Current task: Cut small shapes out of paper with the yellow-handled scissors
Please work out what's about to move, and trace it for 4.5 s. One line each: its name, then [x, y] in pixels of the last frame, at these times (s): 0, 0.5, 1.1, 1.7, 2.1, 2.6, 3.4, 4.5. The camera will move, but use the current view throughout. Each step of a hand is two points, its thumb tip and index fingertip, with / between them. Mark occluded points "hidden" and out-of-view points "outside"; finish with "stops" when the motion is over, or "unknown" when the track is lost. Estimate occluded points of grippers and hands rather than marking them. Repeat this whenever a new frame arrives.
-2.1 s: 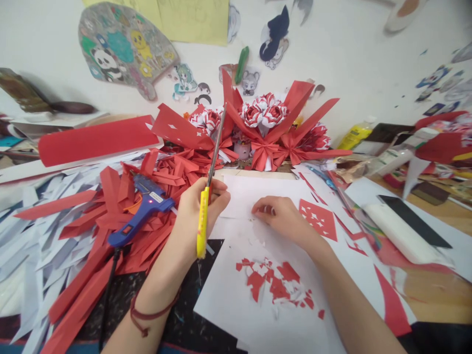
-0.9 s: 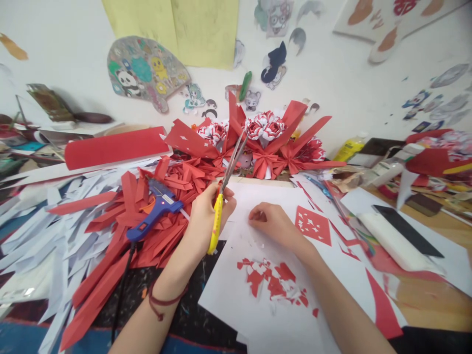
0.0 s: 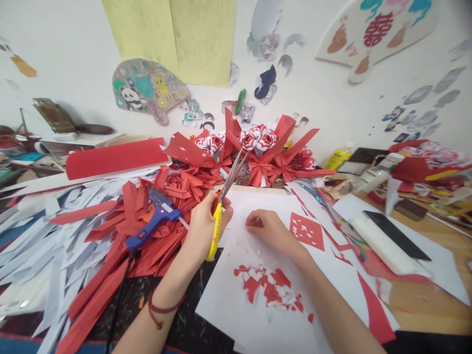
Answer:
yellow-handled scissors: [222, 200] [226, 203] [235, 207] [227, 204] [227, 205] [232, 204] [226, 206] [230, 211]
tiny white paper piece: [246, 226] [248, 213] [248, 212] [245, 215] [246, 214] [247, 213] [247, 213] [261, 202]
left hand: [233, 209]/[229, 206] [237, 210]/[233, 209] [251, 217]/[245, 214] [243, 211]/[237, 208] [242, 209]/[237, 207] [246, 211]/[239, 207] [243, 211]/[237, 207] [236, 224]/[226, 213]
right hand: [251, 227]/[247, 227] [250, 212]/[250, 214] [249, 216]/[250, 208] [247, 220]/[247, 218] [249, 215]/[249, 216] [247, 218]/[247, 218] [249, 215]/[249, 216] [263, 208]/[263, 205]

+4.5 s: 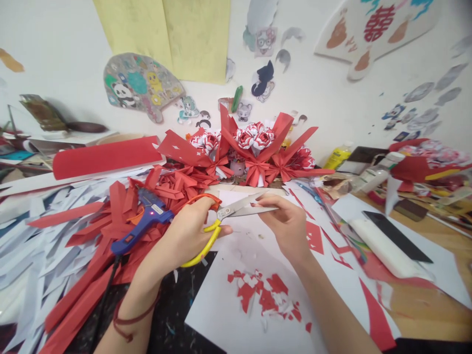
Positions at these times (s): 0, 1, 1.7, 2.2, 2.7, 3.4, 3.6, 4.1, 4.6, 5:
left hand: [230, 226]/[219, 214] [233, 228]/[218, 218] [233, 228]/[217, 218] [233, 226]/[218, 218] [237, 228]/[219, 219] [238, 227]/[223, 224] [240, 226]/[224, 223] stops

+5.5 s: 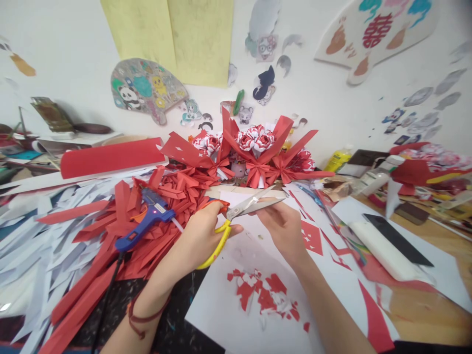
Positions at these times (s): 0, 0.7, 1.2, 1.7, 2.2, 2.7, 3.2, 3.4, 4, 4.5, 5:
yellow-handled scissors: [232, 214] [232, 213] [232, 214] [233, 215] [232, 215] [223, 206] [226, 213] [227, 216] [220, 211] stops
tiny white paper piece: [256, 201] [256, 201] [257, 201] [261, 201] [257, 204] [253, 208] [241, 222] [241, 225] [239, 220] stops
left hand: [242, 226]/[226, 221] [242, 224]/[227, 221] [243, 224]/[228, 220] [243, 226]/[229, 220] [242, 227]/[227, 218] [235, 219]/[226, 214] [239, 222]/[231, 216] [241, 226]/[232, 221] [241, 223]/[232, 218] stops
right hand: [257, 210]/[254, 206] [255, 214]/[251, 205] [257, 211]/[252, 206] [261, 208]/[259, 206] [258, 211]/[258, 212] [255, 211]/[255, 214] [242, 227]/[240, 232] [241, 229]/[239, 236] [242, 221]/[243, 221] stops

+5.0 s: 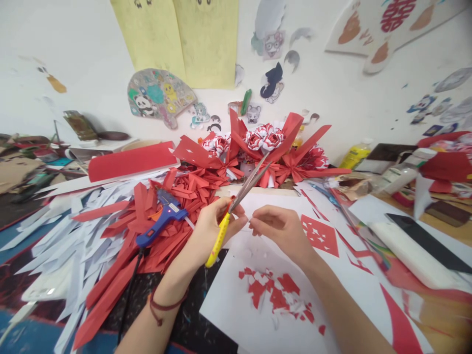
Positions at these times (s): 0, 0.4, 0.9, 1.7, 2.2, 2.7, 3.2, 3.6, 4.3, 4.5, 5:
tiny white paper piece: [250, 219] [248, 218] [247, 218] [251, 218] [248, 218] [279, 198] [265, 205] stops
left hand: [250, 220]/[241, 216] [250, 219]/[241, 216] [249, 218]/[243, 220] [250, 218]/[243, 213] [249, 215]/[242, 212] [242, 222]/[230, 209] [250, 227]/[234, 213] stops
right hand: [252, 220]/[253, 222] [259, 222]/[251, 215] [257, 222]/[250, 222] [254, 221]/[254, 221] [252, 222]/[251, 222] [281, 201]/[281, 198] [266, 211]/[264, 208] stops

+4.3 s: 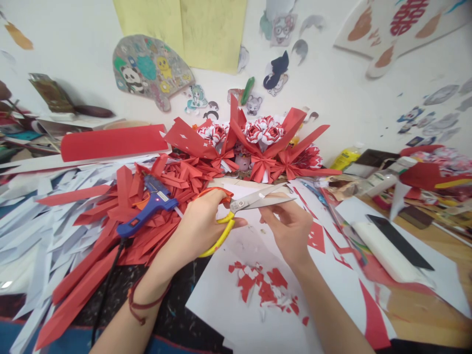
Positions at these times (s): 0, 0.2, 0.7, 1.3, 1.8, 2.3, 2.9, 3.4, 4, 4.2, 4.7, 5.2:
yellow-handled scissors: [235, 206] [235, 206] [235, 205] [237, 206] [238, 206] [239, 206] [232, 197] [232, 200] [228, 198] [226, 198] [223, 196] [226, 198]
tiny white paper piece: [262, 197] [263, 196] [263, 196] [265, 196] [266, 198] [267, 199] [264, 196] [246, 210] [242, 214] [242, 215] [245, 209] [244, 209]
left hand: [243, 216]/[228, 209] [243, 217]/[228, 208] [243, 217]/[228, 209] [244, 217]/[229, 209] [244, 218]/[230, 211] [245, 217]/[230, 211] [241, 208]/[228, 207] [245, 216]/[242, 206] [246, 214]/[239, 206] [245, 212]/[237, 203] [241, 205]/[235, 205] [241, 208]/[235, 213]
right hand: [262, 207]/[261, 203] [262, 206]/[260, 201] [262, 206]/[262, 201] [264, 205]/[262, 205] [265, 205]/[264, 207] [266, 204]/[265, 208] [266, 202]/[265, 200] [246, 215]/[245, 217] [245, 218]/[243, 220] [246, 217]/[245, 220] [252, 215]/[247, 214] [253, 220]/[242, 217]

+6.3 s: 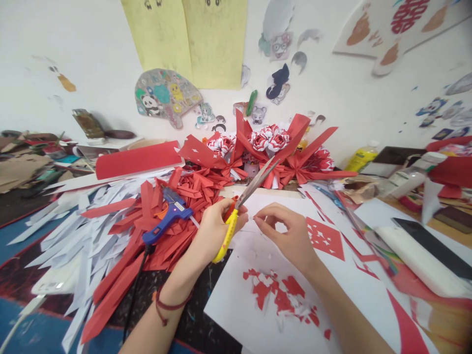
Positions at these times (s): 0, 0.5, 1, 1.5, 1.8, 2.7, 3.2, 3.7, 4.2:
yellow-handled scissors: [238, 206] [231, 201] [233, 202] [234, 203] [236, 205] [234, 197] [245, 182] [235, 180] [237, 183]
tiny white paper piece: [254, 217] [257, 205] [316, 219] [325, 222] [327, 221] hidden hidden hidden hidden
left hand: [250, 220]/[245, 213] [242, 208]/[238, 211] [244, 210]/[239, 213] [247, 214]/[240, 216] [247, 215]/[240, 218] [241, 205]/[235, 206] [243, 187]/[241, 182] [234, 185]/[230, 186] [237, 188]/[233, 190]
right hand: [258, 220]/[257, 221] [261, 208]/[260, 210] [322, 224]/[319, 226] [331, 227]/[330, 229] [335, 223]/[330, 226] [320, 212]/[313, 212] [255, 218]/[255, 207] [252, 210]/[250, 204] [258, 200]/[254, 203]

